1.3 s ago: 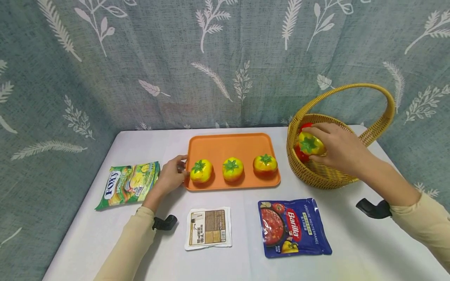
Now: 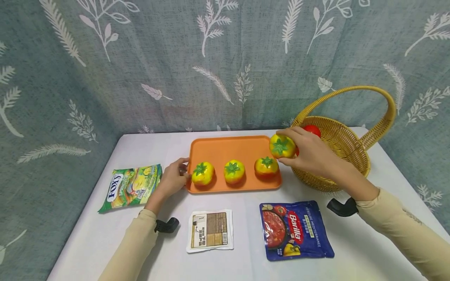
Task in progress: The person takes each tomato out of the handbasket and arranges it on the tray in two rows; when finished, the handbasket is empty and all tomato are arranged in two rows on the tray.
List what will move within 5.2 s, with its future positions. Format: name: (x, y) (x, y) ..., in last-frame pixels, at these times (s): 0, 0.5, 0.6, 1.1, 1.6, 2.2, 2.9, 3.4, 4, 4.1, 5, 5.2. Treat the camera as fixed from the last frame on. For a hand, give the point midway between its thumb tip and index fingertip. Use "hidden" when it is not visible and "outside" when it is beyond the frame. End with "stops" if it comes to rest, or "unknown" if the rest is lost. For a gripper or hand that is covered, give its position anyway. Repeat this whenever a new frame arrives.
yellow tomato with green top: (283, 146) (270, 144) (269, 143) (260, 142) stops
right hand: (271, 148) (260, 144) (259, 144) (251, 141) (248, 141) (250, 142) (251, 140) (254, 148) (271, 157) (275, 157) (298, 151) (298, 151)

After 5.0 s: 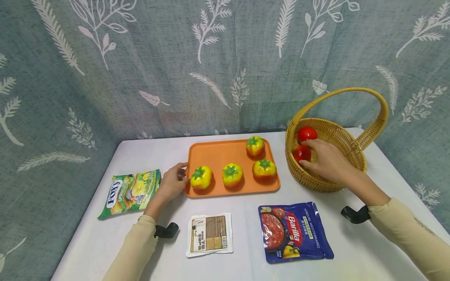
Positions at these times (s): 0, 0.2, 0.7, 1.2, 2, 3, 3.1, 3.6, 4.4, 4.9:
red tomato: (302, 155) (302, 155) (301, 154) (302, 154) (308, 153) (296, 158) (294, 158) (276, 155) (247, 149) (240, 147)
right hand: (295, 153) (295, 153) (292, 154) (291, 155) (299, 152) (287, 159) (284, 159) (266, 157) (238, 151) (230, 148)

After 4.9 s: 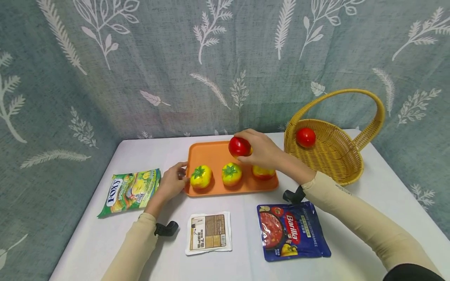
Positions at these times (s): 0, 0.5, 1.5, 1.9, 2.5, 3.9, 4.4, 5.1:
red tomato: (240, 147) (229, 147) (226, 150) stops
right hand: (230, 148) (219, 148) (217, 151) (216, 151) (216, 151) (243, 162) (254, 167) (278, 168)

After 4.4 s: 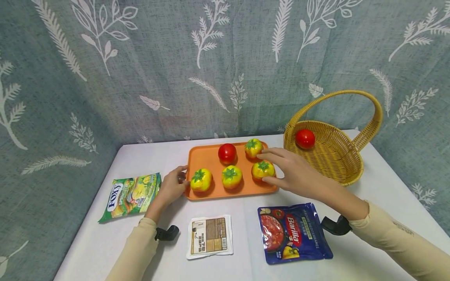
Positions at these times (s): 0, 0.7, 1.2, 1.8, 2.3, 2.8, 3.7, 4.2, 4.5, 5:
right hand: (254, 169) (277, 170) (290, 162) (298, 151) (300, 142) (300, 136) (301, 132) (299, 133) (297, 135) (295, 137)

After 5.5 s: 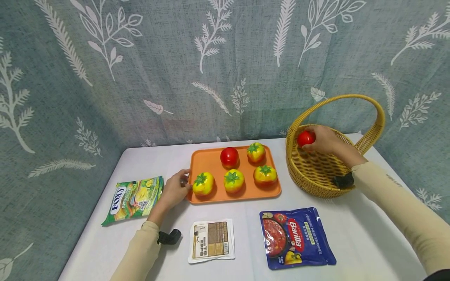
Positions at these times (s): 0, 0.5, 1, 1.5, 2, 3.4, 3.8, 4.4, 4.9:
red tomato: (307, 140) (309, 140) (315, 143) (317, 150) (315, 155) (275, 161) (259, 159) (242, 157) (231, 154)
right hand: (297, 139) (299, 139) (307, 142) (309, 150) (307, 156) (268, 162) (250, 160) (234, 157) (221, 154)

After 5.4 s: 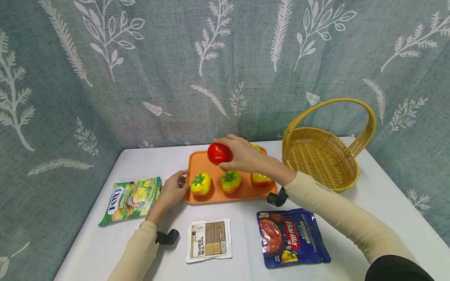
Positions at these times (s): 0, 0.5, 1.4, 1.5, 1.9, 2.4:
red tomato: (219, 154) (210, 154) (202, 158) (202, 158) (200, 160) (199, 160)
right hand: (211, 154) (202, 155) (195, 159) (195, 158) (194, 160) (193, 162)

